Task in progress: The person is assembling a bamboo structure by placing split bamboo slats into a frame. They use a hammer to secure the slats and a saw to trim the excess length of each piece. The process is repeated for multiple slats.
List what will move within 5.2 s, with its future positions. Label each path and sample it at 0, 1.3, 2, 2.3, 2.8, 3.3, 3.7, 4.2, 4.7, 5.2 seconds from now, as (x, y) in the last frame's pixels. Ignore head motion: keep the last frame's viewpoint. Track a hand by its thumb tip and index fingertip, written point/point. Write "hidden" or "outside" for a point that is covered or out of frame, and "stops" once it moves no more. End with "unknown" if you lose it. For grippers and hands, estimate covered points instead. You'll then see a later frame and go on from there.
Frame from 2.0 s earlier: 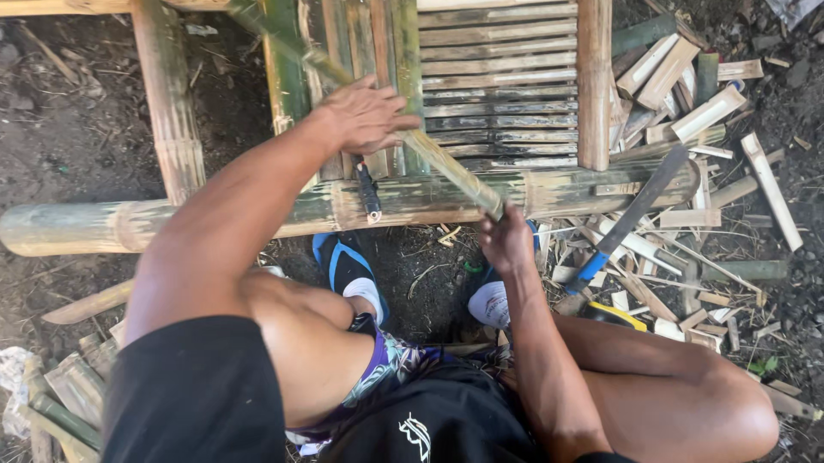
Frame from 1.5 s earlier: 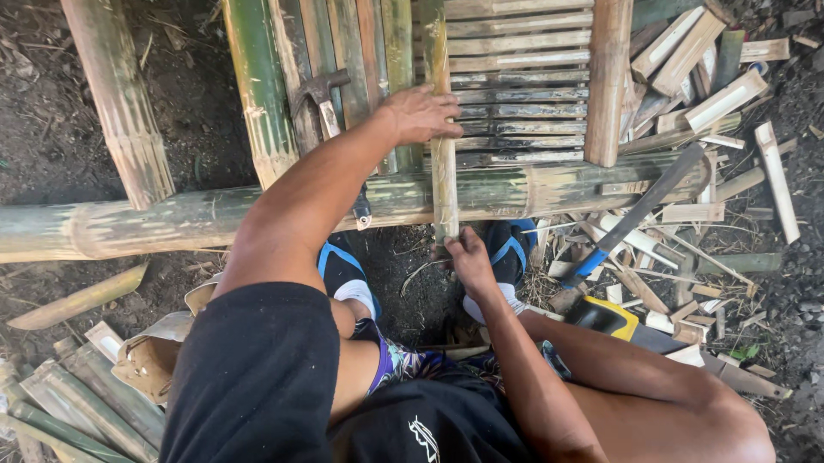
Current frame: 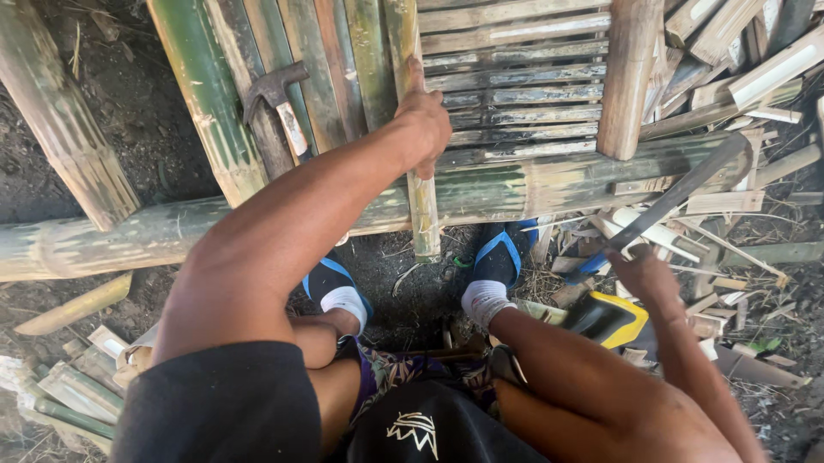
yellow-green split bamboo slat: (413, 109) (564, 177) (634, 199) (631, 197) (619, 183) (606, 182) (408, 42) (398, 91) (386, 93) (370, 94)
machete with blue handle: (667, 203) (628, 160) (664, 161) (655, 159) (655, 144) (624, 142) (725, 118) (670, 117) stops
left hand: (421, 178)/(423, 141) (574, 182)/(546, 143) (496, 247)/(492, 220) (490, 249)/(488, 232) (490, 236)/(482, 225) (475, 237)/(462, 216) (396, 106)/(383, 80) (217, 162)/(217, 130) (239, 328)/(236, 318) (243, 335)/(241, 330)
right hand: (611, 248)/(632, 252) (577, 223)/(597, 208) (607, 207)/(627, 199) (601, 206)/(620, 196) (601, 198)/(621, 191) (579, 209)/(593, 208) (668, 178)/(705, 157) (402, 114)/(429, 71) (402, 125)/(422, 89) (321, 172)/(341, 139)

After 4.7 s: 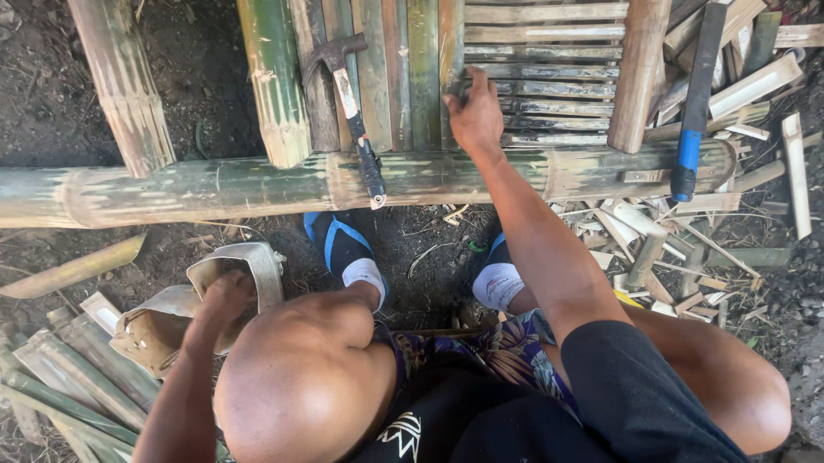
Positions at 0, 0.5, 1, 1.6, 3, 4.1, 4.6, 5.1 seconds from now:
yellow-green split bamboo slat: (451, 59) (446, 28) stops
claw hammer: (353, 116) (353, 116) (452, 132) (505, 184) (495, 189) (503, 120) (478, 7) outside
left hand: (257, 288)/(254, 278) (261, 294)/(259, 290) (301, 187)/(299, 180) (455, 135)/(458, 133) (335, 142)/(339, 126) (239, 234)/(235, 226) outside outside
right hand: (448, 100)/(472, 68) (374, 130)/(396, 102) (447, 184)/(458, 160) (499, 212)/(503, 207) (488, 203)/(499, 188) (504, 142)/(498, 151) (480, 42)/(487, 52) (501, 3)/(497, 10)

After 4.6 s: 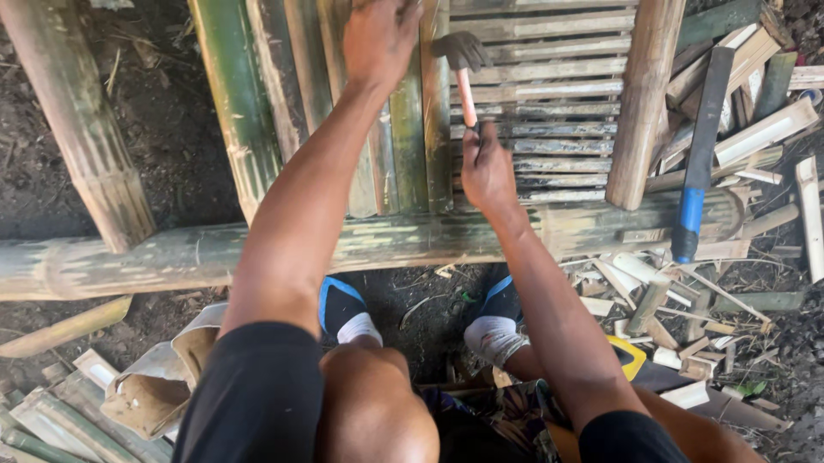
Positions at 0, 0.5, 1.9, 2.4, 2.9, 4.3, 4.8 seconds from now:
claw hammer: (469, 109) (494, 68) (470, 55) (477, 73) (360, 184) (370, 252) (370, 252)
bunch of green bamboo slats: hidden hidden hidden hidden hidden outside (212, 452)
green split bamboo slat: hidden hidden hidden hidden hidden outside (216, 458)
left hand: (414, 12)/(403, 9) outside/(415, 7) (433, 38)/(409, 31) (420, 53)/(405, 51) (186, 367)/(182, 366) outside outside
right hand: (470, 133)/(478, 140) (493, 106)/(488, 109) (477, 89)/(476, 88) (472, 109)/(480, 108) (379, 208)/(387, 182) (196, 451)/(197, 419) (197, 431)/(196, 402)

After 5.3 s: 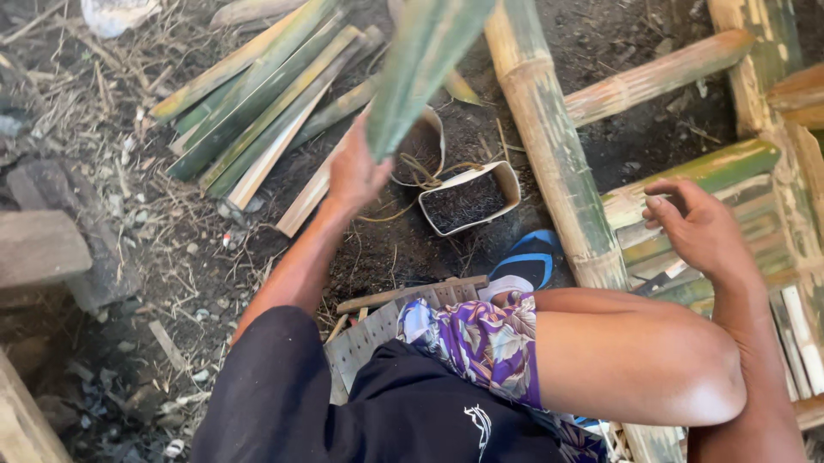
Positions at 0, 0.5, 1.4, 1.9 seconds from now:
bunch of green bamboo slats: (422, 62) (671, 113) (647, 133) (647, 133)
green split bamboo slat: (412, 58) (659, 95) (746, 267) (696, 328)
left hand: (388, 162)/(362, 116) (567, 156)/(567, 113) (769, 292)/(805, 278) (663, 352)/(665, 367)
right hand: (652, 202)/(649, 190) (648, 248)/(645, 238) outside (623, 400)/(634, 406)

